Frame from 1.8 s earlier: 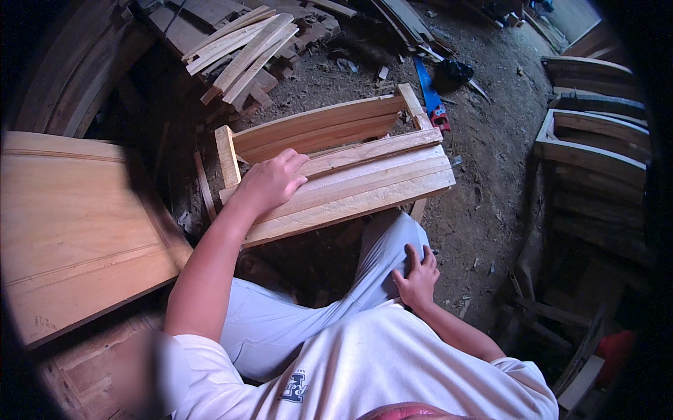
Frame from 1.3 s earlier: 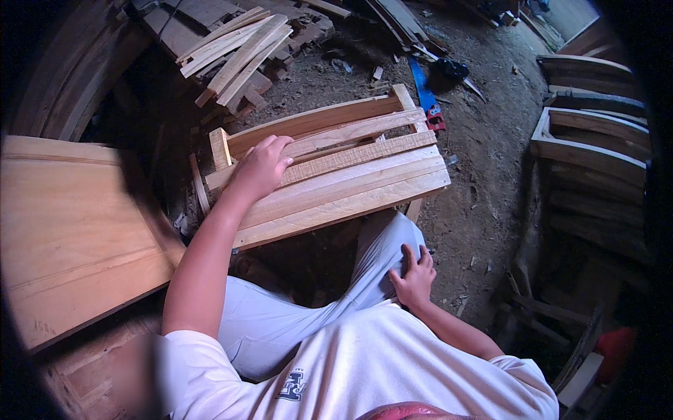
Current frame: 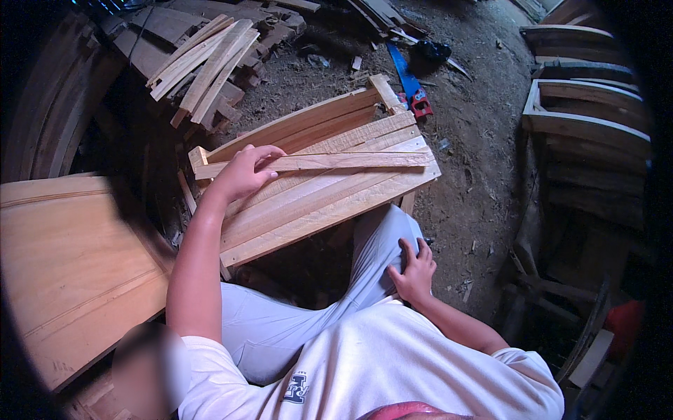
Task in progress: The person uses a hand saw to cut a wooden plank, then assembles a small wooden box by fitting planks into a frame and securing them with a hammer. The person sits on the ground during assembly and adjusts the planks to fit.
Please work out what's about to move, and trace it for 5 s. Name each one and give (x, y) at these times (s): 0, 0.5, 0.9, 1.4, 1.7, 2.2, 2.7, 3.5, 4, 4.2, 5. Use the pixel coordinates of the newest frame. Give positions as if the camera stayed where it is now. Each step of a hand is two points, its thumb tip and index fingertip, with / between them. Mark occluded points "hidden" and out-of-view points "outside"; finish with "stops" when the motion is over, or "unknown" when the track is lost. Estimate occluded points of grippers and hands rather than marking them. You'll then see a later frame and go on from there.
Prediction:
pale wooden slat with dark grain and a knot: (313, 161) (314, 157) (302, 138) (304, 141) (304, 140) (303, 141) (301, 144) (298, 148) (297, 148) (295, 140) (294, 135)
left hand: (276, 175)/(280, 155) (273, 172)/(279, 154) (273, 154)/(274, 140) (275, 158)/(277, 146) (274, 158)/(275, 145) (271, 161)/(274, 147) (274, 163)/(278, 150) (286, 151)/(282, 148) (287, 149)/(282, 148) (287, 142)/(284, 141) (287, 134)/(281, 136)

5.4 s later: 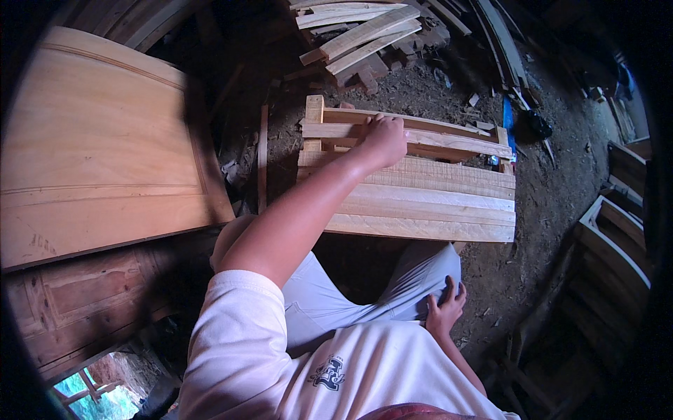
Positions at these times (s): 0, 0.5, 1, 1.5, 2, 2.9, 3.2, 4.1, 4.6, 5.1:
pale wooden slat with dark grain and a knot: (412, 136) (410, 120) (411, 123) (417, 146) (412, 147) (420, 147) (420, 145) (421, 142) (423, 145) (416, 150)
left hand: (407, 133)/(397, 131) (403, 116)/(396, 117) (403, 119)/(394, 116) (400, 141)/(392, 138) (396, 142)/(387, 140) (407, 142)/(401, 109) (405, 164)/(394, 130) (393, 140)/(392, 132) (436, 156)/(422, 144) (438, 181)/(413, 157)

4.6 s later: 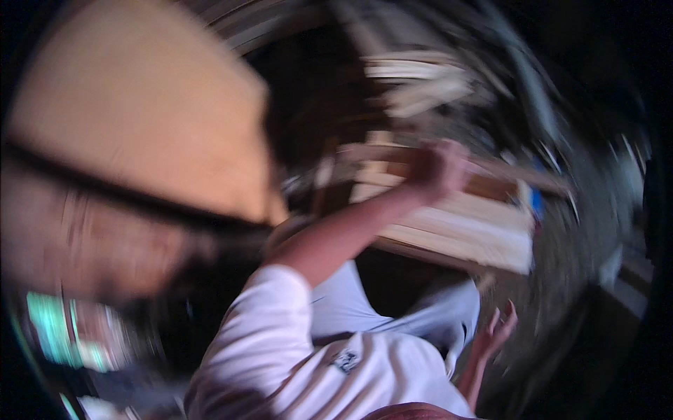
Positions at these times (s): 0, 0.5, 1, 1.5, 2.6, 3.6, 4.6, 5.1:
pale wooden slat with dark grain and a knot: (463, 163) (458, 169) (453, 215) (279, 273) (344, 237) (318, 280) (426, 216) outside
thin pale wooden slat: (333, 166) (333, 166) (333, 166) (333, 166) (333, 166) (334, 183) (307, 188) (510, 9)
left hand: (472, 171)/(463, 162) (473, 192)/(456, 176) (464, 237)/(450, 211) (257, 288)/(240, 281) (328, 213)/(351, 223) (322, 241)/(318, 239) (277, 260)/(274, 283) (520, 47)/(529, 96)
right hand: (499, 310)/(509, 303) (498, 257)/(516, 239) (477, 279)/(513, 257) (465, 330)/(494, 306) (351, 267)/(349, 284) (332, 353)/(339, 346) (475, 315)/(473, 312) (575, 84)/(546, 103)

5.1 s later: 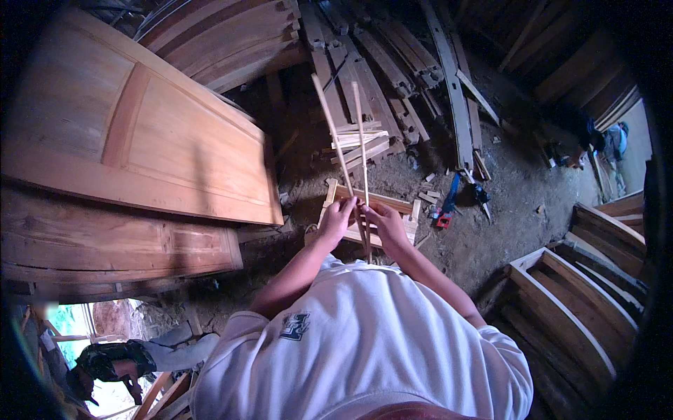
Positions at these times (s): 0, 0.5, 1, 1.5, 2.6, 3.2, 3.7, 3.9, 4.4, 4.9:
pale wooden slat with dark grain and a knot: (343, 168) (358, 195) (327, 189) (324, 188) (369, 225) (373, 215) (373, 215) (376, 202) stops
thin pale wooden slat: (364, 168) (358, 195) (330, 188) (327, 188) (369, 229) (373, 218) stops
left hand: (351, 199)/(355, 208) (357, 210)/(362, 213) (313, 174)/(319, 167) (311, 173)/(320, 170) (336, 287)/(320, 280) (334, 299)/(323, 294) stops
right hand: (365, 208)/(360, 209) (368, 227)/(364, 228) (356, 235)/(351, 233) (347, 230)/(344, 228) (387, 235)/(388, 228) (392, 224)/(391, 214) (393, 223)/(391, 216) (394, 214)/(394, 207) (385, 223)/(385, 213) (384, 219)/(382, 214)

